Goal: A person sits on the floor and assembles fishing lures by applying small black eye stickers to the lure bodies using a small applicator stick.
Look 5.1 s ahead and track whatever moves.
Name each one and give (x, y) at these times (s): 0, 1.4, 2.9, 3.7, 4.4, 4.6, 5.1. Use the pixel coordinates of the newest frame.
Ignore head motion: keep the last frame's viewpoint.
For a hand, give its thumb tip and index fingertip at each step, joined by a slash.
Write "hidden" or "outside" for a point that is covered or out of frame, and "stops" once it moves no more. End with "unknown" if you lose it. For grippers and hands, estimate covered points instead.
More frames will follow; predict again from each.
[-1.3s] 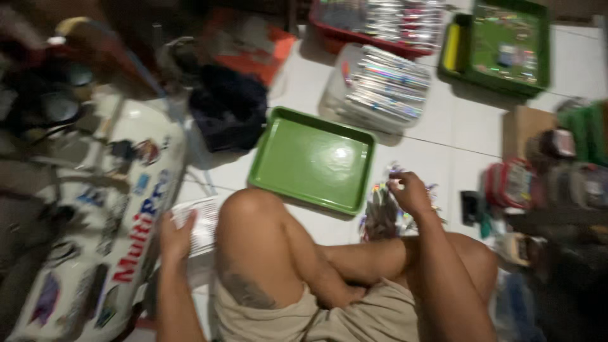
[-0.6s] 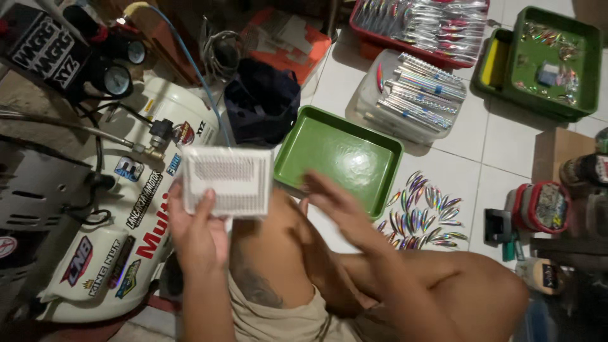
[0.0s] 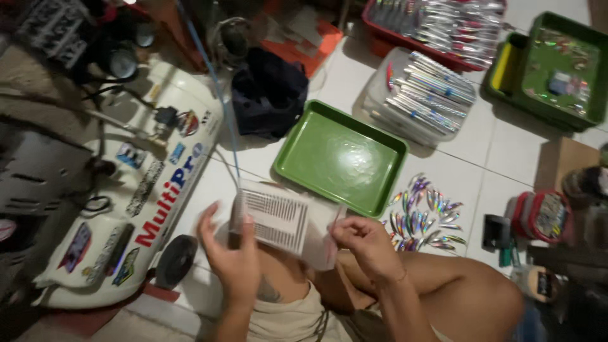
clear zip bag of eye sticker sheets: (283, 222) (410, 209) (400, 205) (381, 187) (235, 196) (279, 177) (279, 177)
small white sheet of eye stickers: hidden hidden (393, 208) (382, 195) (412, 220) (410, 221) (421, 206)
left hand: (246, 218)/(217, 207) (430, 233)/(399, 204) (373, 198)/(373, 203) (318, 174)/(313, 170) (213, 214)/(211, 230) (218, 208)/(201, 218) (414, 203)/(414, 202)
right hand: (332, 230)/(332, 236) (416, 230)/(428, 196) (382, 208)/(389, 205) (402, 204)/(401, 200) (431, 205)/(432, 198) (427, 207)/(428, 199) (440, 194)/(445, 187)

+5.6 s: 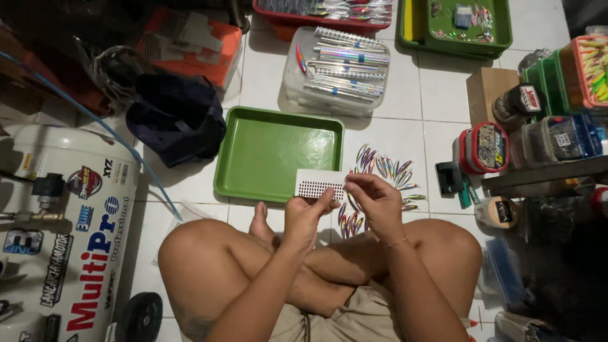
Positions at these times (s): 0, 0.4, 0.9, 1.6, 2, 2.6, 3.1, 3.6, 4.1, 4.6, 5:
left hand: (329, 192)/(326, 193) (330, 190)/(326, 190) (330, 194)/(325, 192) (327, 192)/(325, 192) (332, 193)/(327, 191) (333, 195)/(324, 194) (334, 193)/(334, 195) (334, 196)/(333, 203) (331, 197)/(333, 197) (337, 196)/(337, 202) (334, 197)/(337, 200)
right hand: (348, 188)/(350, 178) (335, 191)/(336, 182) (339, 192)/(339, 187) (352, 189)/(355, 187) (341, 191)/(348, 183) (342, 194)/(348, 185) (340, 194)/(357, 173) (343, 198)/(349, 181) (344, 195)/(359, 176) (344, 196)/(357, 179) (346, 195)/(360, 173)

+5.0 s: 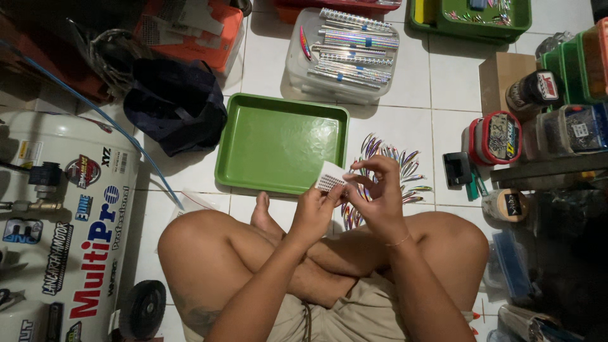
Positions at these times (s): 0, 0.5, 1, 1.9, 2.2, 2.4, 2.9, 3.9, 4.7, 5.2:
small white sheet of eye stickers: (331, 179) (331, 176) (330, 176) (330, 178) (332, 180) (334, 183) (336, 182) (333, 179) (270, 190) (188, 263)
left hand: (337, 188)/(340, 191) (328, 188)/(334, 187) (329, 184)/(334, 186) (338, 185)/(342, 185) (341, 186)/(343, 186) (340, 189)/(341, 191) (335, 184)/(339, 183) (326, 187)/(328, 185) (253, 201)/(254, 197) (184, 271)/(146, 278)
right hand: (349, 186)/(365, 164) (372, 177)/(383, 153) (369, 182)/(384, 152) (347, 185)/(369, 159) (347, 186)/(363, 161) (348, 188)/(360, 167) (354, 183)/(373, 159) (372, 170)/(378, 157) (400, 151)/(402, 153) (347, 168)/(360, 173)

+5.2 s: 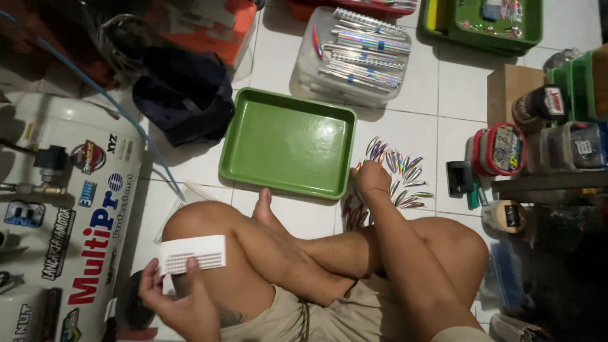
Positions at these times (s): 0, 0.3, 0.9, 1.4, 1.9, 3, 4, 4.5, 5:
red-headed shiny fishing lure: (358, 168) (356, 169) (352, 175) (347, 174) (343, 174) (337, 173) (343, 177) (352, 192) (352, 193)
left hand: (189, 263)/(151, 267) (180, 278)/(148, 283) (351, 182)/(360, 178) (348, 183)/(351, 173) (342, 181)/(349, 175) (345, 180)/(350, 176) (349, 184)/(363, 177) (354, 196)/(365, 188) (354, 197)/(363, 191)
right hand: (352, 170)/(365, 175) (354, 169)/(363, 178) (359, 192)/(364, 184) (360, 182)/(361, 179) (360, 184)/(366, 176) (363, 183)/(365, 179) (377, 181)/(381, 178) (362, 191)/(363, 185) (360, 192)/(362, 185)

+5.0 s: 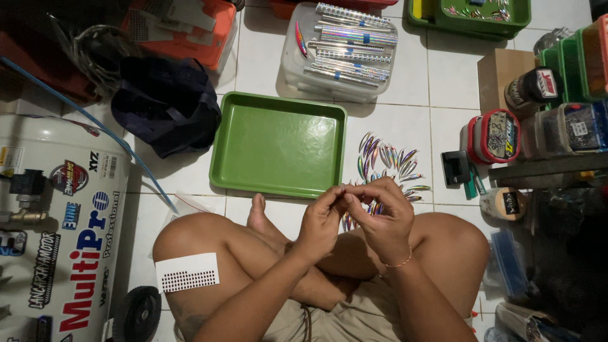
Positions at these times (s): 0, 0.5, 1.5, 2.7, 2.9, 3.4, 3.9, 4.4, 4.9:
small white sheet of eye stickers: (187, 273) (187, 273) (187, 273) (221, 292) (287, 246) (465, 273) (476, 272) (474, 283) (473, 269)
red-headed shiny fishing lure: (341, 195) (341, 192) (341, 192) (145, 245) (228, 194) (425, 228) (447, 241) (446, 248) (432, 246)
left hand: (344, 198)/(353, 191) (344, 197)/(355, 192) (349, 197)/(359, 194) (158, 248)/(166, 227) (234, 207)/(246, 208) (460, 265)/(437, 243) (473, 273)/(458, 254) (471, 266)/(455, 258) (465, 262)/(450, 250)
right hand: (348, 195)/(350, 187) (344, 195)/(347, 190) (347, 195)/(349, 189) (240, 282)/(243, 284) (313, 240)/(312, 242) (481, 285)/(478, 285) (485, 285)/(492, 279) (482, 283)/(488, 277) (481, 278)/(484, 275)

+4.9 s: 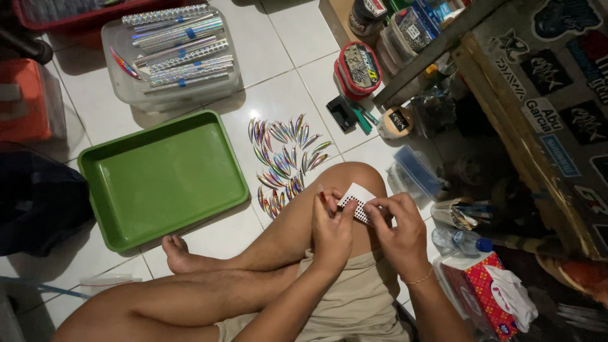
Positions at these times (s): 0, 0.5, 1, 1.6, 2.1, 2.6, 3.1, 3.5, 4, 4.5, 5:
small white sheet of eye stickers: (358, 203) (345, 201) stops
red-headed shiny fishing lure: (323, 200) (318, 210) (288, 224) (280, 224) (281, 219) (275, 225) stops
left hand: (353, 200)/(340, 195) (314, 213)/(326, 215) (286, 230)/(301, 224) (282, 235)/(290, 230) (284, 231)/(290, 228) (282, 237)/(286, 225) (282, 237)/(291, 227) (284, 238)/(291, 229) (287, 239)/(293, 231) stops
right hand: (369, 207)/(370, 203) (357, 217)/(355, 210) (320, 219)/(315, 208) (306, 219)/(304, 214) (303, 213)/(301, 209) (279, 222)/(277, 214) (286, 224)/(284, 212) (281, 230)/(274, 221) (286, 232)/(283, 220) (283, 234)/(275, 222) (287, 236)/(278, 224)

